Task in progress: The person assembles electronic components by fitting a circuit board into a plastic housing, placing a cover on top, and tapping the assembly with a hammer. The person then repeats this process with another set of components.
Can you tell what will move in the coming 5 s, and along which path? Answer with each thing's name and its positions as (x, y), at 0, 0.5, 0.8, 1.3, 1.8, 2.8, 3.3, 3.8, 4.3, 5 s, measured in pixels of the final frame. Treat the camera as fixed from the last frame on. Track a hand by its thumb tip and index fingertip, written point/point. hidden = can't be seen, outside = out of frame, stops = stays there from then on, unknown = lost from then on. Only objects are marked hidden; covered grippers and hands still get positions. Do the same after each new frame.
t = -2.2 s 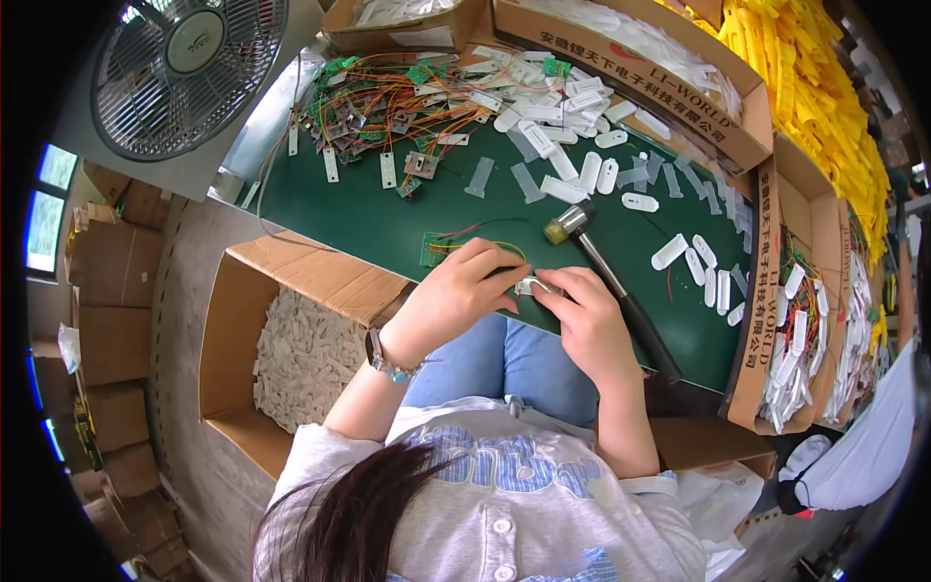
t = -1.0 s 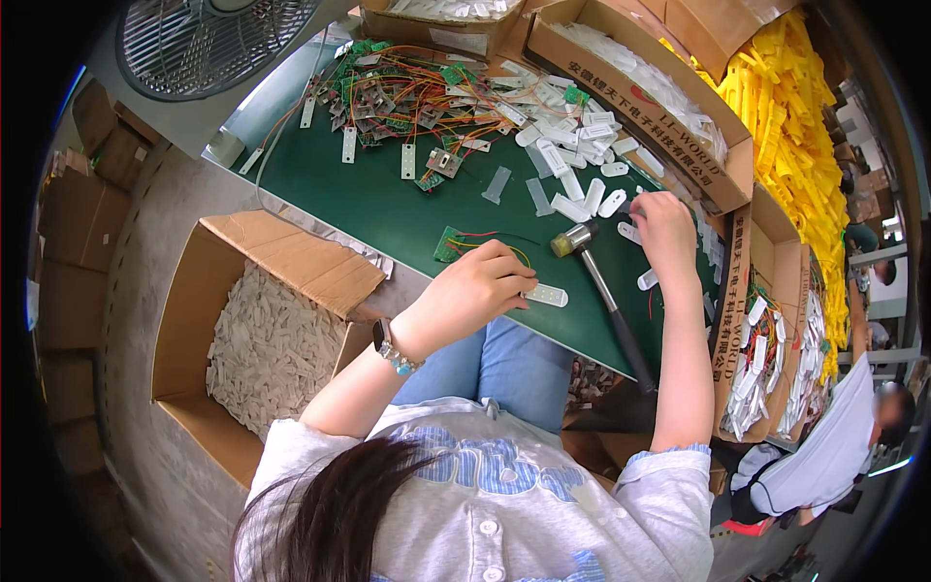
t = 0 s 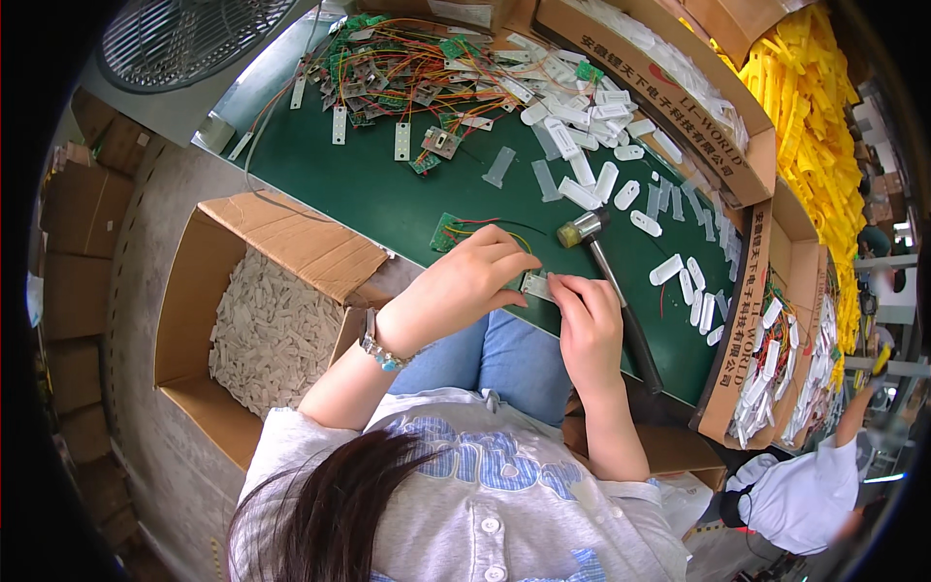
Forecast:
hammer with black handle: (611, 285) (611, 285) (611, 285) (611, 285) (610, 289) (658, 333) (617, 275) (618, 285) stops
green circuit board with wired LED strip: (460, 233) (458, 233) (458, 233) (459, 233) (461, 231) (464, 229) (463, 231) (694, 237) hidden hidden
white plastic housing: (538, 287) (535, 287) (531, 287) (540, 289) (549, 291) (551, 288) (548, 288) (728, 232) hidden hidden
translucent plastic cover: (544, 285) (538, 285) (533, 285) (541, 288) (549, 291) (551, 288) (548, 288) (728, 232) hidden hidden
white plastic housing: (668, 147) (668, 147) (668, 147) (668, 147) (668, 147) (668, 147) (668, 147) (668, 147) (668, 147) (655, 133)
left hand: (517, 304)/(536, 265) (520, 303)/(539, 265) (517, 306)/(539, 265) (516, 304)/(532, 279) (519, 302)/(530, 280) (523, 304)/(534, 264) (518, 305)/(527, 263) outside outside unknown
right hand: (560, 302)/(552, 277) (558, 305)/(546, 282) (554, 305)/(540, 280) (550, 310)/(536, 284) (624, 341)/(642, 326) (622, 390)/(641, 373) (639, 326)/(648, 303) (719, 279)/(741, 250) (779, 260)/(785, 248) (645, 148)/(642, 125)

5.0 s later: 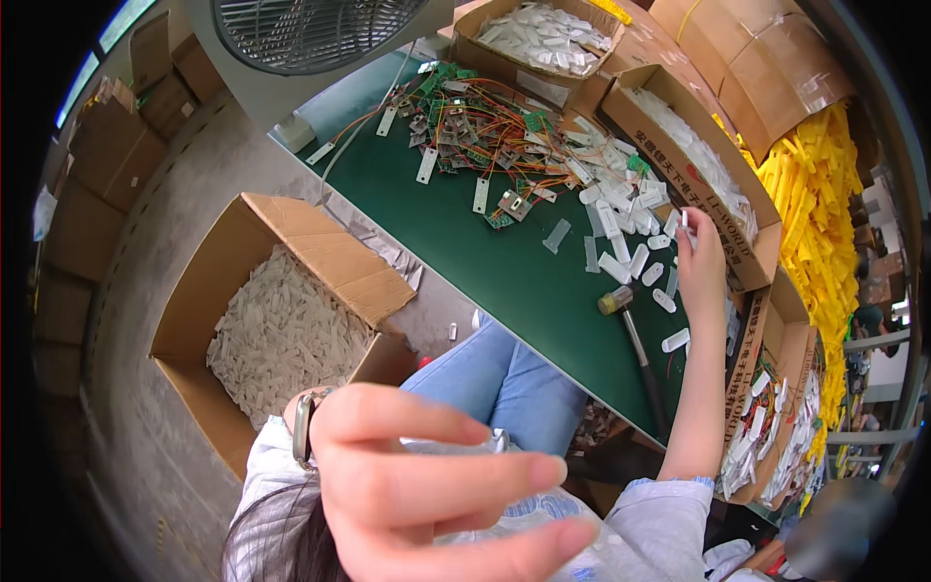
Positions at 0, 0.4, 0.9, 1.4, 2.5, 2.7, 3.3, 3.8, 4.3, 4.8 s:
green circuit board with wired LED strip: hidden hidden hidden (586, 134) (646, 209) (602, 230) (502, 287) (504, 283) (495, 280) (498, 294)
white plastic housing: (687, 226) (587, 339) (583, 337) (582, 337) (582, 336) (584, 338) (594, 347) (590, 347) (580, 340) (573, 341)
left hand: outside (572, 186)/(581, 173) (566, 177)/(578, 164) (592, 110)/(584, 99) (679, 130)/(665, 123) (639, 128)/(639, 134) (582, 343)/(592, 334) (571, 343)/(579, 335) (541, 340)/(557, 330) (533, 353)/(546, 345)
right hand: (676, 237)/(677, 218) (589, 343)/(591, 329) (573, 346)/(578, 332) (571, 346)/(576, 333) (577, 345)/(580, 332) (576, 353)/(582, 334) (585, 361)/(608, 326) (585, 362)/(591, 338) (577, 367)/(575, 346) (577, 367)/(570, 345)

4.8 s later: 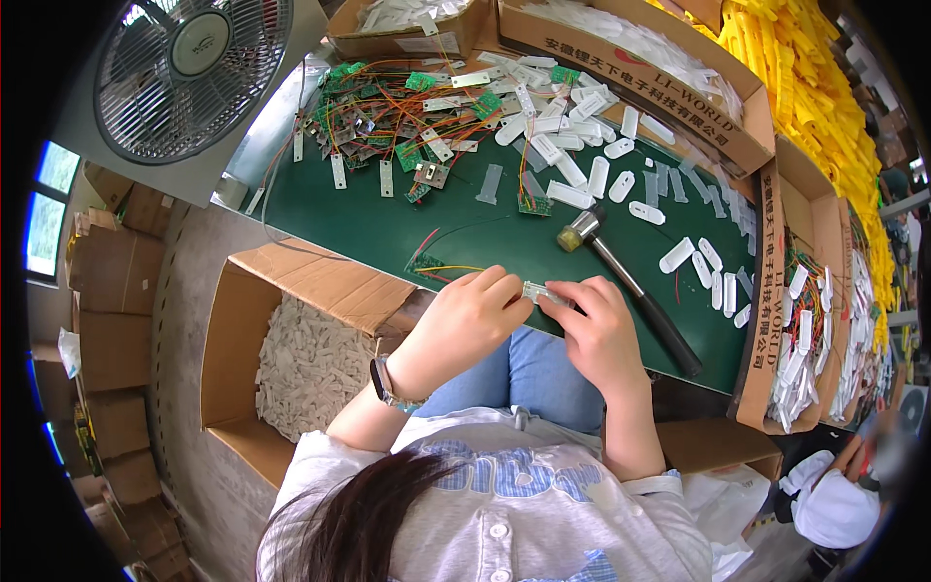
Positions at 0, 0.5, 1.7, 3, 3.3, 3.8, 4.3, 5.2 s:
hammer with black handle: (627, 279) (627, 279) (627, 279) (627, 279) (627, 279) (627, 279) (627, 279) (640, 347)
green circuit board with wired LED strip: (448, 269) (446, 259) (455, 246) stops
translucent plastic cover: hidden hidden hidden (600, 285) (594, 307) (543, 297) (554, 301) (553, 298)
left hand: (506, 319)/(517, 306) (515, 310)/(522, 283) (524, 308)/(533, 285) (529, 309)/(533, 288) (528, 313)/(535, 287) (524, 318)/(537, 273) (527, 313)/(534, 293) (533, 313)/(537, 281)
right hand: (566, 319)/(546, 298) (565, 317)/(543, 300) (654, 205)/(652, 194) (623, 296)/(614, 280) (616, 323)/(600, 307) (566, 320)/(550, 299) (612, 326)/(630, 294) (656, 402)/(668, 383)

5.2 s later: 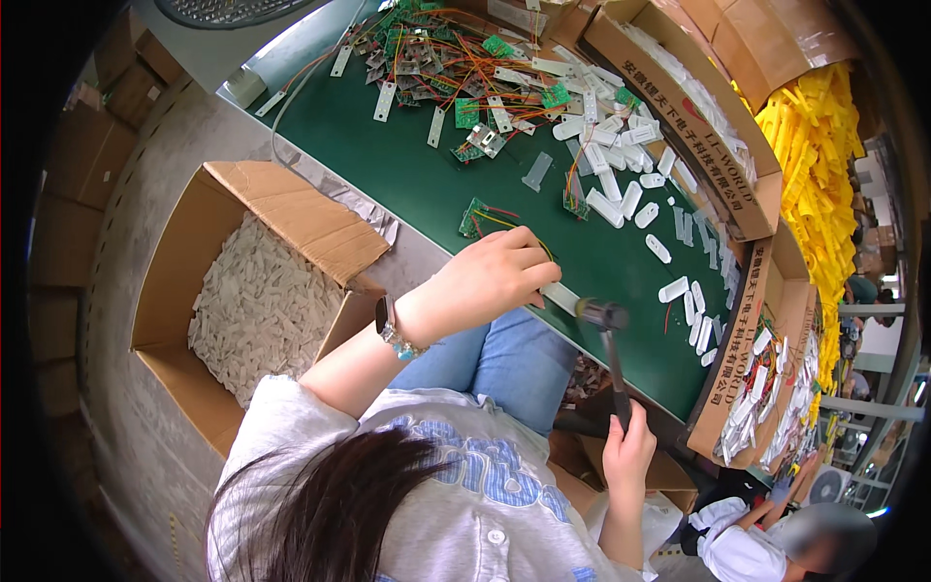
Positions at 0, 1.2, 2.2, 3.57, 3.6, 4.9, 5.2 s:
hammer with black handle: (612, 364) (657, 313) stops
green circuit board with wired LED strip: (486, 220) (656, 240) hidden hidden hidden hidden hidden
white plastic housing: (561, 298) (690, 231) hidden hidden hidden hidden hidden
translucent plastic cover: (561, 298) (690, 231) hidden hidden hidden hidden hidden
brown circuit board with wired LED strip: hidden hidden hidden (515, 66) (509, 84) (477, 204) (475, 203)
white plastic housing: (666, 162) (666, 162) (666, 156) (579, 298) (580, 300) (575, 287) (569, 284)
left hand: (536, 308)/(552, 279) (468, 215)/(480, 199) (514, 223)/(531, 187) outside (535, 11)/outside (525, 282)/(550, 267) (525, 284)/(546, 270)
right hand: (618, 417)/(632, 402) (687, 289)/(705, 254) (661, 169)/(675, 158) (578, 311)/(568, 280) (578, 312)/(568, 281) (571, 309)/(568, 285) (567, 311)/(567, 285)

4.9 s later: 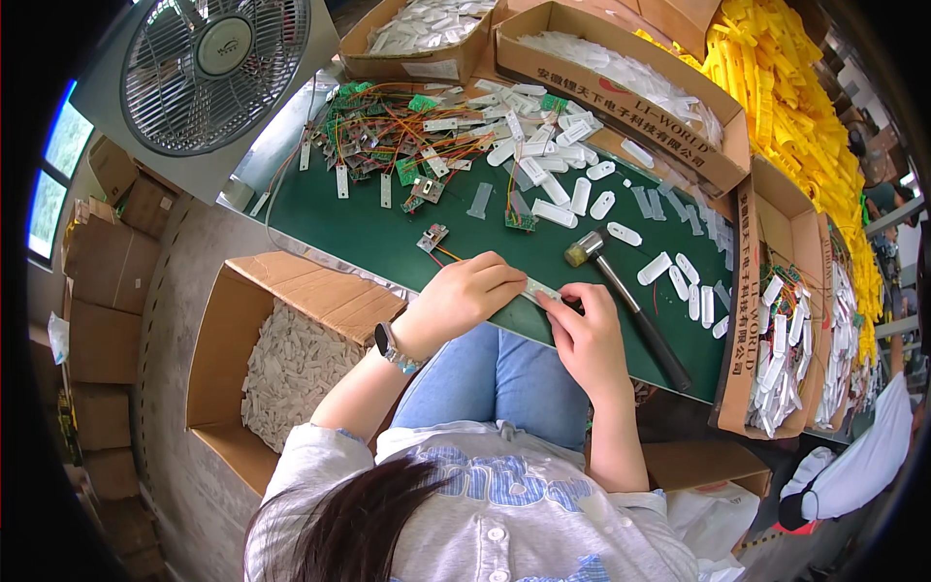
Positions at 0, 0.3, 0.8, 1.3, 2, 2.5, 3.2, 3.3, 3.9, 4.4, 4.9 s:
brown circuit board with wired LED strip: (438, 244) (435, 245) (444, 248) (436, 254) (450, 243) stops
translucent plastic cover: hidden hidden hidden hidden hidden hidden hidden hidden (624, 210) (581, 294) (531, 289)
left hand: (501, 302)/(519, 283) (501, 304)/(516, 286) (495, 305)/(509, 287) (491, 310)/(505, 293) (500, 298)/(523, 275) (510, 297)/(521, 277) (513, 303)/(523, 279) (516, 302)/(524, 278) (519, 303)/(526, 278) (518, 311)/(529, 269) (521, 312)/(527, 269)
right hand: (556, 316)/(542, 294) (553, 319)/(542, 295) (543, 318)/(535, 295) (548, 311)/(536, 295) (547, 314)/(535, 298) (550, 311)/(534, 295) (578, 274)/(577, 267) (625, 223)/(632, 220) (633, 225)/(641, 222) (595, 321)/(584, 301) (554, 311)/(540, 294)

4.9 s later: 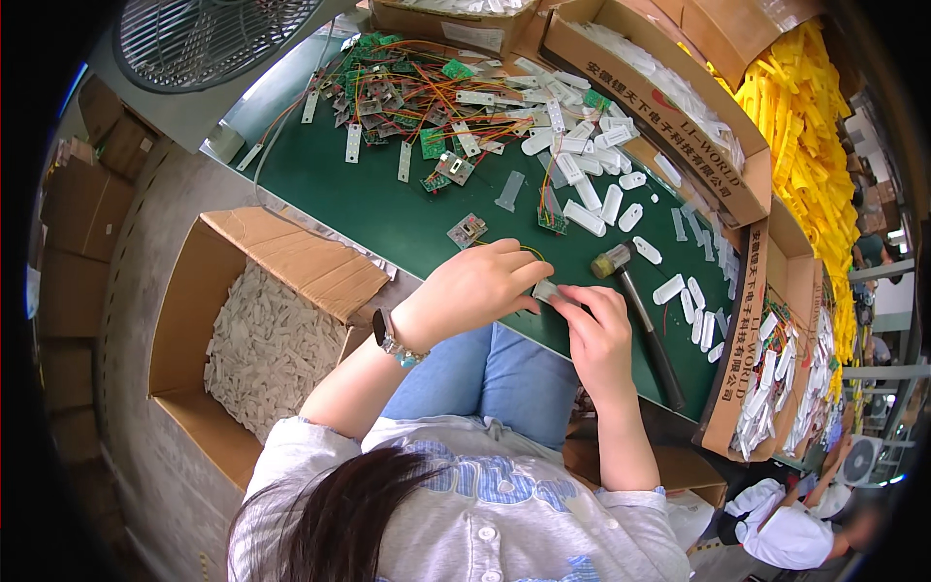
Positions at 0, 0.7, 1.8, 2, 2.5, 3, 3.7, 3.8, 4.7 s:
hammer with black handle: (642, 310) (642, 310) (716, 345) (597, 332) (647, 310) (651, 318) stops
brown circuit board with wired LED strip: (471, 233) (468, 233) (472, 231) (471, 231) (460, 231) (707, 221) hidden hidden hidden
white plastic housing: (550, 292) (558, 298) (558, 296) (554, 298) (554, 298) (757, 213) hidden hidden hidden
translucent plastic cover: (550, 292) (558, 298) (558, 296) (554, 298) (554, 298) (757, 213) hidden hidden hidden
white plastic housing: (668, 170) (668, 170) (668, 170) (668, 170) (668, 170) (668, 170) (668, 170) (670, 170) (554, 291)
left hand: (533, 314)/(547, 271) (530, 308)/(539, 286) (533, 312)/(545, 274) (532, 316)/(542, 257) (521, 306)/(537, 269) (472, 234)/(496, 208) (503, 255)/(524, 221) (512, 258)/(532, 225) (550, 156)/(542, 126)
right hand: (565, 315)/(555, 298) (588, 322)/(594, 299) (649, 407)/(659, 394) (616, 397)/(632, 379) (649, 342)/(663, 310) (746, 255)/(760, 230) (701, 207)/(703, 201) (673, 189)/(677, 180) (560, 311)/(562, 290)

